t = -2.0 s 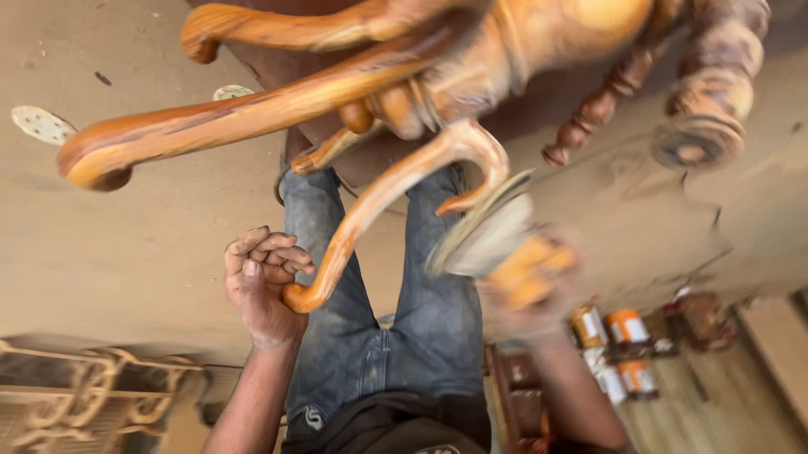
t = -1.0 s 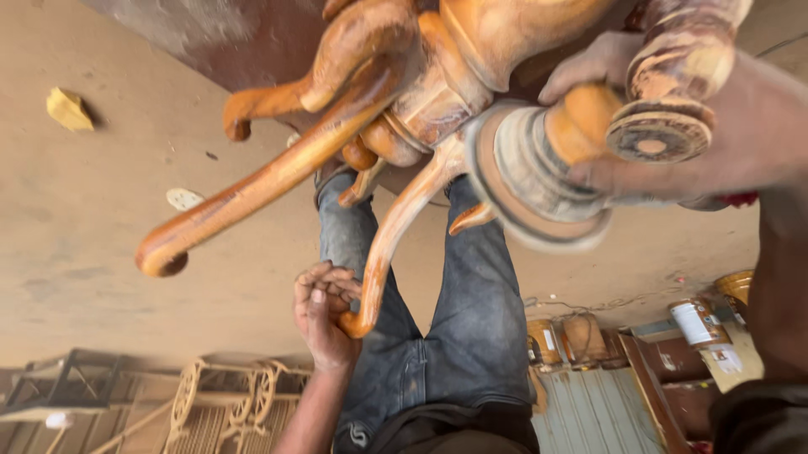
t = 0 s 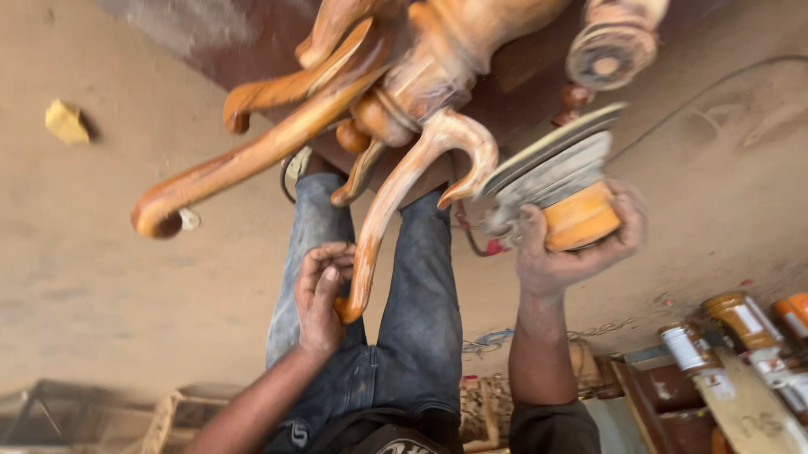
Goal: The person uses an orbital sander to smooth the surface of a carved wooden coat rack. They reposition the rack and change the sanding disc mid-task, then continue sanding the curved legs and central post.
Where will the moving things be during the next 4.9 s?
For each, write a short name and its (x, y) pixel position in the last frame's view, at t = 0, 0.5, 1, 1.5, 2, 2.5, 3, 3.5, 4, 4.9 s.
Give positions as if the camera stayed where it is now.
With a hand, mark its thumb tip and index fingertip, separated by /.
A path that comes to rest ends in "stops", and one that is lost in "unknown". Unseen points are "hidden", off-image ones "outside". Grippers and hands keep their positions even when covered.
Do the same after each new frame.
orange and grey orbital sander: (563, 189) (558, 231) (551, 196) (568, 236) (522, 186) (505, 150) (451, 187) (443, 171) (428, 205) (410, 177)
left hand: (333, 266)/(345, 247) (356, 272)/(350, 247) (609, 374)/(592, 299) (580, 309)/(609, 326) (531, 253)/(563, 231) (499, 327)/(515, 298) (386, 258)/(338, 188) (337, 208)/(318, 166) (281, 224)/(275, 198) (245, 234)/(231, 214)
right hand: (519, 207)/(612, 204) (510, 233)/(602, 250) (494, 248)/(556, 283) (475, 260)/(536, 262) (461, 254)/(521, 235) (498, 171)/(515, 139) (483, 181)/(475, 141) (480, 167)/(447, 119) (432, 235)/(445, 171) (397, 207)/(413, 158)

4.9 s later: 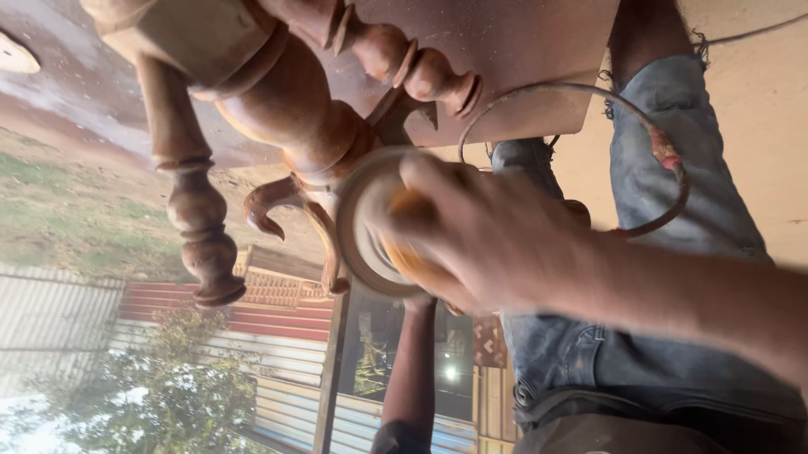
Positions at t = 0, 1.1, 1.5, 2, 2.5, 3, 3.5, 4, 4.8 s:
orange and grey orbital sander: (398, 227) (492, 116) (524, 247) (558, 146) (534, 34) (558, 250) (579, 72) (463, 79) (613, 299)
left hand: (430, 241)/(429, 223) (436, 207)/(465, 179) (427, 209)/(472, 170) (437, 199)/(473, 162) (457, 183)/(495, 166) (458, 168)/(514, 145) (516, 235)/(496, 158) (557, 292)/(490, 244) (549, 325)/(498, 246)
right hand: (394, 261)/(383, 217) (486, 135)/(452, 31) (531, 273)/(524, 259) (583, 181)/(532, 39) (579, 72)/outside (584, 260)/(538, 285) (601, 150)/outside (478, 136)/outside (639, 311)/(589, 300)

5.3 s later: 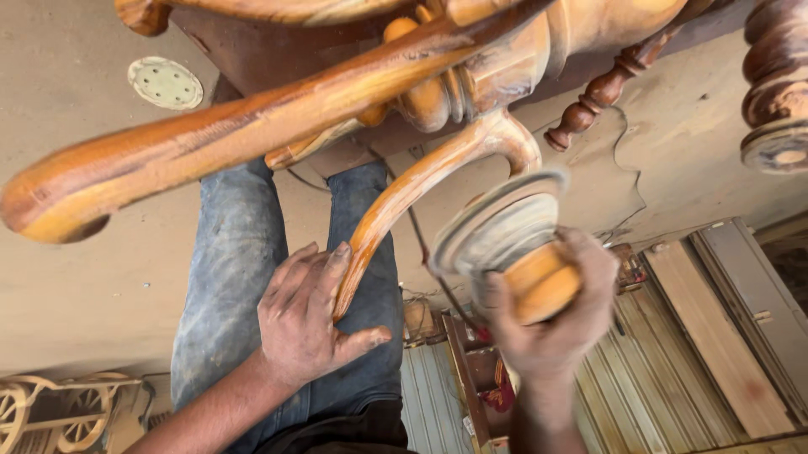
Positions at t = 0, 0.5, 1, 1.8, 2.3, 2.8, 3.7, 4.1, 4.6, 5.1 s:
orange and grey orbital sander: (515, 250) (588, 196) (560, 264) (586, 185) (625, 215) (603, 189) (451, 260) (441, 215) (442, 208) (446, 199)
left hand: (394, 334)/(344, 243) (402, 331)/(355, 246) (400, 326)/(362, 243) (405, 318)/(373, 239) (405, 308)/(381, 241) (409, 286)/(385, 240) (359, 380)/(361, 269) (321, 360)/(287, 260) (326, 330)/(298, 244) (336, 328)/(303, 243)
right hand: (496, 271)/(573, 238) (578, 228)/(658, 176) (514, 270)/(596, 296) (565, 221)/(670, 194) (618, 233)/(692, 180) (614, 245)/(660, 120) (447, 295)/(496, 271) (434, 244)/(518, 211) (424, 227)/(517, 194) (420, 228)/(525, 198)

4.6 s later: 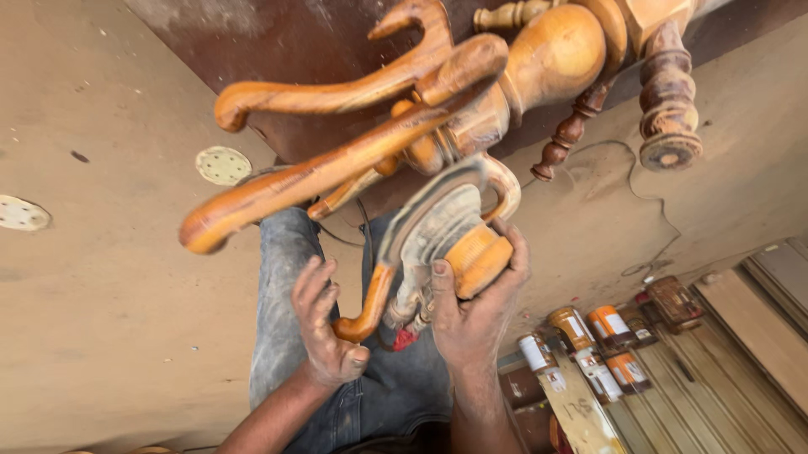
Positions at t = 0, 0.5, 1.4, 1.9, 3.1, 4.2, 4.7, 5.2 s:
orange and grey orbital sander: (452, 240) (455, 232) (461, 261) (428, 255) (433, 242) (411, 274) (539, 205) (577, 189)
left hand: (362, 353)/(336, 280) (371, 351)/(340, 279) (365, 356)/(333, 284) (349, 348)/(311, 284) (349, 341)/(316, 276) (360, 361)/(316, 283) (400, 354)/(353, 264) (390, 363)/(325, 275)
right hand: (438, 257)/(513, 222) (436, 258)/(519, 225) (440, 288)/(497, 260) (418, 285)/(470, 254) (403, 271)/(489, 247) (424, 307)/(431, 236) (535, 231)/(559, 121) (579, 211)/(587, 100)

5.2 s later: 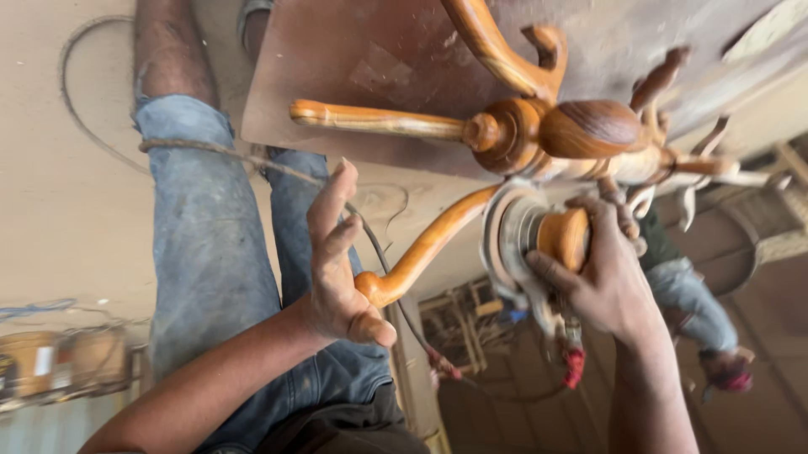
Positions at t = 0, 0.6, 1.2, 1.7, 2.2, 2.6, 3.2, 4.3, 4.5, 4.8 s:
orange and grey orbital sander: (537, 242) (560, 222) (528, 214) (495, 232) (501, 246) (488, 275) (470, 281) (482, 287) (462, 290) (412, 289)
left hand: (385, 338)/(355, 216) (391, 309)/(348, 206) (401, 320)/(356, 203) (403, 329)/(365, 208) (422, 335)/(371, 209) (417, 329)/(383, 204) (391, 353)/(395, 238) (480, 402)/(498, 329) (437, 403)/(459, 332) (387, 387)/(416, 328)
right hand: (532, 257)/(576, 197) (546, 254)/(583, 171) (519, 252)/(574, 188) (516, 265)/(525, 183) (523, 285)/(518, 184) (477, 314)/(529, 265) (447, 299)/(511, 278) (465, 318)/(501, 282) (435, 318)/(481, 308) (381, 314)/(427, 317)

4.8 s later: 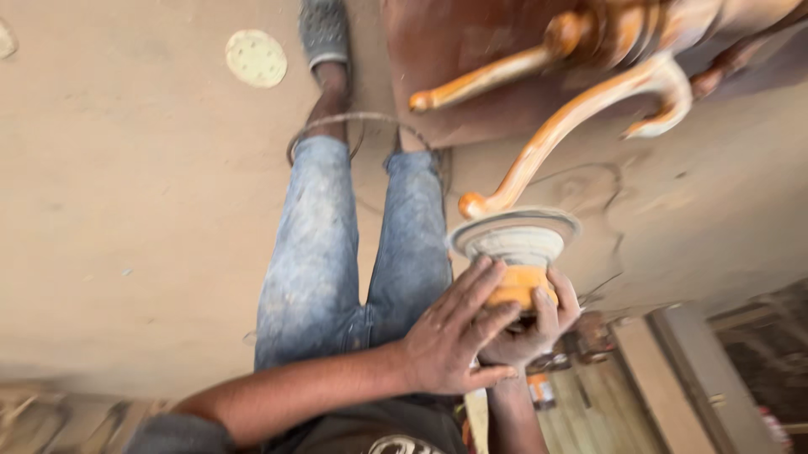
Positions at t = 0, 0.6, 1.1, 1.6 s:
orange and grey orbital sander: (518, 262) (538, 288) (528, 282) (524, 274)
left hand: (517, 382)/(516, 303) (538, 392)/(531, 320) (503, 376)/(495, 284) (499, 374)/(476, 280)
right hand: (490, 296)/(540, 292) (494, 297)/(573, 306) (498, 352)/(569, 316) (504, 334)/(570, 310)

